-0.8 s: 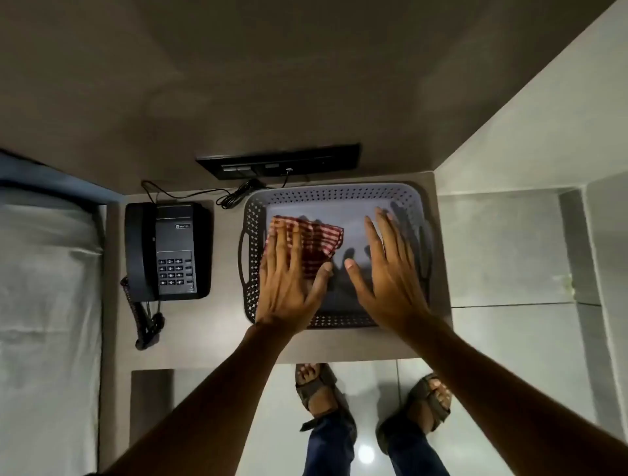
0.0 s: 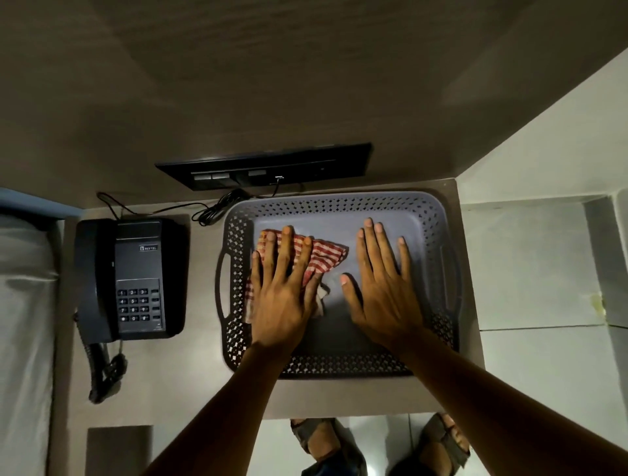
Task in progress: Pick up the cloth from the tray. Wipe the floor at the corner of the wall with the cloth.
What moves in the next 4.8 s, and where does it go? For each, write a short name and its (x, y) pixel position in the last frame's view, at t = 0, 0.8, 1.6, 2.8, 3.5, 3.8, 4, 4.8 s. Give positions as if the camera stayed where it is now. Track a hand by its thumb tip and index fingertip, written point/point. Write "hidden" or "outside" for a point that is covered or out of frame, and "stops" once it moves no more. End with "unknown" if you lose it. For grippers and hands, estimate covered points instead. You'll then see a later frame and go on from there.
red and white checkered cloth: (294, 267) outside outside (584, 306) (585, 307) (587, 315) (586, 307) (588, 321)
left hand: (317, 276)/(303, 239) outside outside/(626, 302) (614, 321)/(606, 300) (590, 328)/(605, 316) (589, 336)/(606, 327) (589, 325)/(599, 312) (592, 343)/(602, 333)
right hand: (345, 272)/(365, 231) outside (605, 368)/outside (571, 369)/(600, 351) stops

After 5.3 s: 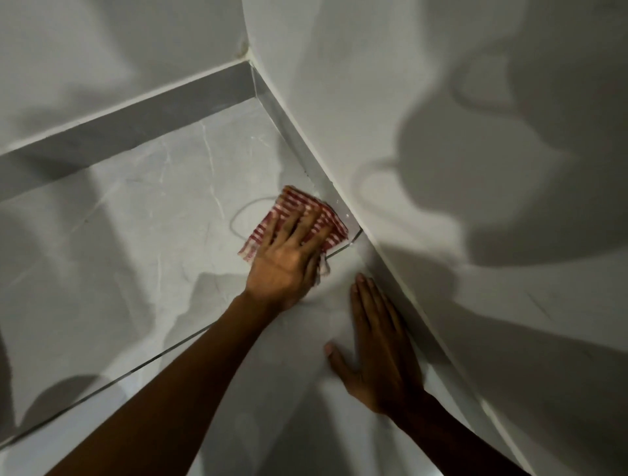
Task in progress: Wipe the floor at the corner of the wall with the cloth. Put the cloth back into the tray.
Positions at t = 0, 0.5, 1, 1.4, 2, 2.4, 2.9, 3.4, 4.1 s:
red and white checkered cloth: (296, 228) (288, 215) (292, 215) (292, 217) (297, 223) (310, 237) hidden hidden hidden
left hand: (318, 250)/(325, 222) (314, 236)/(317, 206) (324, 236)/(320, 207) (327, 227)/(316, 199) (322, 249)/(327, 226) (296, 254)/(322, 233) unknown
right hand: (330, 339)/(361, 285) (327, 340)/(359, 286) (328, 340)/(359, 286) (328, 340)/(358, 285) (328, 338)/(358, 284) (330, 332)/(357, 279) outside/(211, 257) unknown

